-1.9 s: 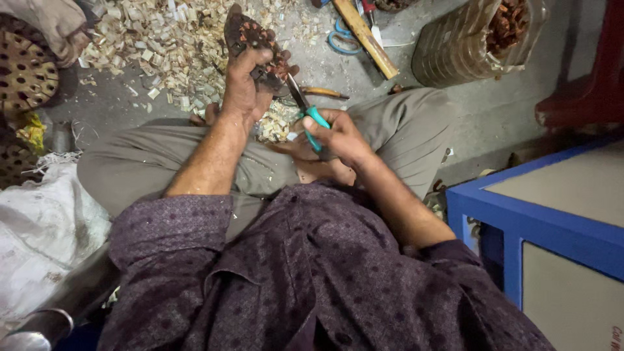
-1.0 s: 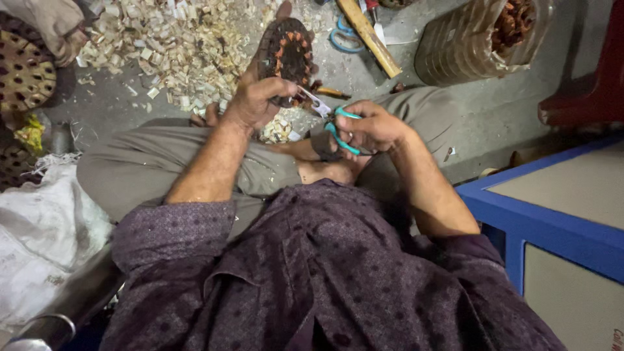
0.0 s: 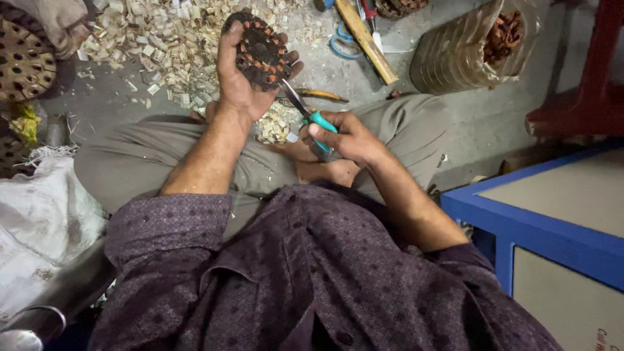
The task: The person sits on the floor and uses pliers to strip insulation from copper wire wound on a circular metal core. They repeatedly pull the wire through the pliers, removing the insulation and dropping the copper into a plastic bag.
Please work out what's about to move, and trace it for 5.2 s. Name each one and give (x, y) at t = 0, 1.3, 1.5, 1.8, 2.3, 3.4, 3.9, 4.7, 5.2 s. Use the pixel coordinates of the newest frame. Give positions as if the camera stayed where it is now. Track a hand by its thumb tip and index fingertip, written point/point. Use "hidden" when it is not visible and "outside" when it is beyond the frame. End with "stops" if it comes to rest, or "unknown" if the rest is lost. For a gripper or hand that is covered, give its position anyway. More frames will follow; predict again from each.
circular metal stator core with copper windings: (257, 53) (271, 49) (273, 50) (279, 54) (269, 52) (261, 59) (260, 49) (237, 42) (244, 47)
teal-handled needle-nose pliers: (308, 114) (306, 118) (308, 112) (310, 121) (383, 86) (346, 84) (341, 75) stops
yellow-handled pliers: (314, 96) (314, 96) (314, 96) (314, 96) (314, 96) (314, 96) (314, 96) (304, 94) (297, 98)
left hand: (232, 30)/(270, 32) (269, 62)/(291, 38) (273, 62)/(300, 53) (277, 76)/(276, 5) (243, 29)/(270, 19) (232, 15)/(254, 38) (262, 44)/(246, 25) (235, 40)/(219, 32) (248, 53)/(232, 32)
right hand: (312, 128)/(306, 134) (304, 123)/(297, 144) (310, 118)/(310, 147) (321, 120)/(316, 146) (383, 93)/(370, 101) (354, 68)/(349, 58) (366, 71)/(364, 38) (314, 106)/(324, 91) (308, 120)/(314, 104)

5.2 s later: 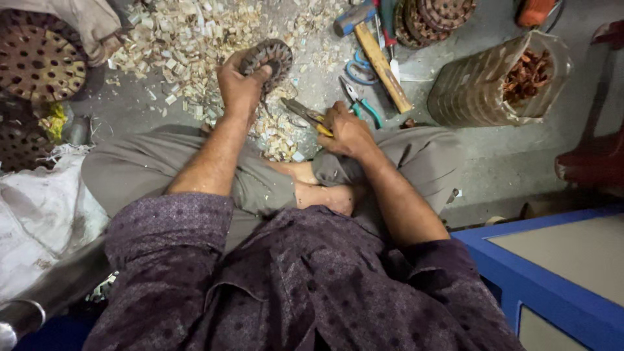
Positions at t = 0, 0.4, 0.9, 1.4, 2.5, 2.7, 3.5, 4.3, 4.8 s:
circular metal stator core with copper windings: (267, 63) (276, 61) (280, 61) stops
yellow-handled pliers: (312, 117) (318, 103) (307, 97) (305, 96) (305, 94) (307, 100) (298, 90) (305, 91) (307, 88)
left hand: (270, 69)/(257, 49) (277, 70)/(271, 50) (281, 73)/(278, 51) stops
right hand: (321, 139)/(329, 124) (314, 117)/(310, 112) (303, 113)/(300, 99) (301, 104)/(313, 91) (303, 108)/(305, 103) (307, 114)/(302, 102) (294, 110)/(304, 105) (305, 101)/(325, 111) (326, 113)/(322, 107)

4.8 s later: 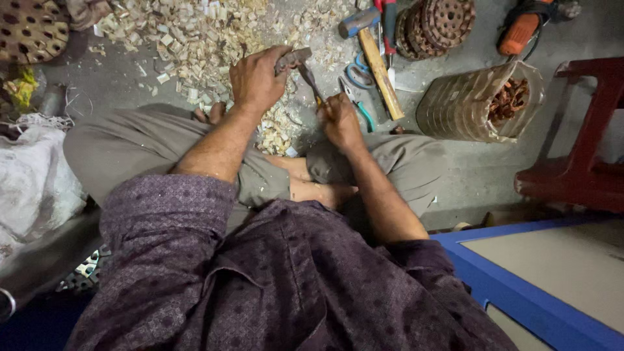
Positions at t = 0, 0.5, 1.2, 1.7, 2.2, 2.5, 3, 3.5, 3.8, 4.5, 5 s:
right hand: (324, 118)/(322, 111) (316, 116)/(313, 109) (310, 108)/(323, 100) (293, 116)/(313, 114) (306, 103)/(317, 113) (310, 118)/(307, 105) (307, 108)/(314, 104) (292, 112)/(310, 116) (299, 107)/(319, 107) (311, 122)/(308, 108) (298, 110)/(312, 102)

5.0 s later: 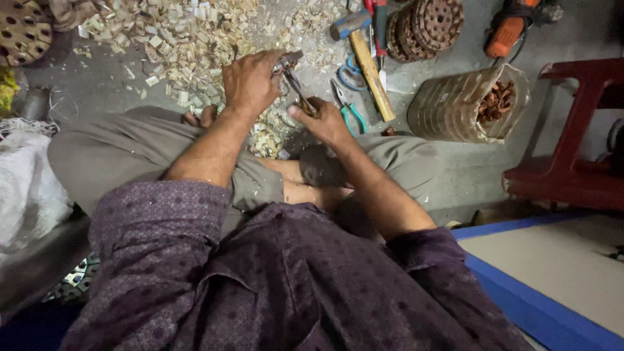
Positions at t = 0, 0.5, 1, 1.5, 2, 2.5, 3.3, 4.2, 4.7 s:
right hand: (291, 110)/(305, 102) (291, 102)/(312, 102) (297, 111)/(300, 104) (303, 117)/(304, 107) (290, 113)/(302, 108) (292, 101)/(312, 100) (300, 115)/(301, 108) (292, 100)/(311, 103) (302, 112)/(300, 106)

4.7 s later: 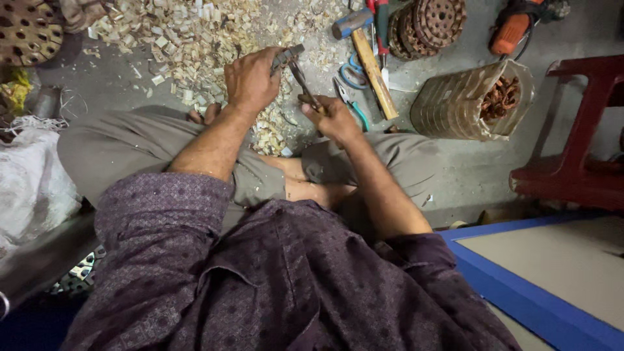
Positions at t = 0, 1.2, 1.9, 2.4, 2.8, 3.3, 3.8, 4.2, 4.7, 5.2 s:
right hand: (304, 110)/(302, 104) (297, 105)/(309, 96) (298, 102)/(316, 106) (308, 116)/(303, 104) (308, 116)/(305, 104) (295, 108)/(311, 107) (292, 102)/(310, 103) (304, 111)/(307, 114) (303, 109)/(307, 104) (288, 107)/(307, 111)

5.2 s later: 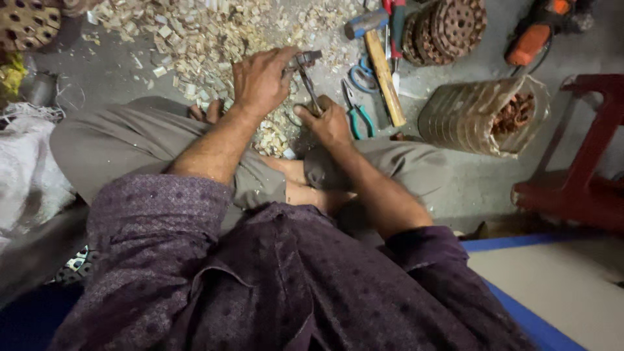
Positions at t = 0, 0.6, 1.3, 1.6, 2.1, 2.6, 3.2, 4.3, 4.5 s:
right hand: (295, 110)/(315, 115) (308, 112)/(318, 123) (309, 111)/(313, 107) (304, 112)/(316, 112) (303, 107)/(319, 107) (309, 121)/(307, 110) (303, 112)/(320, 100) (306, 120)/(304, 108) (307, 118)/(307, 109)

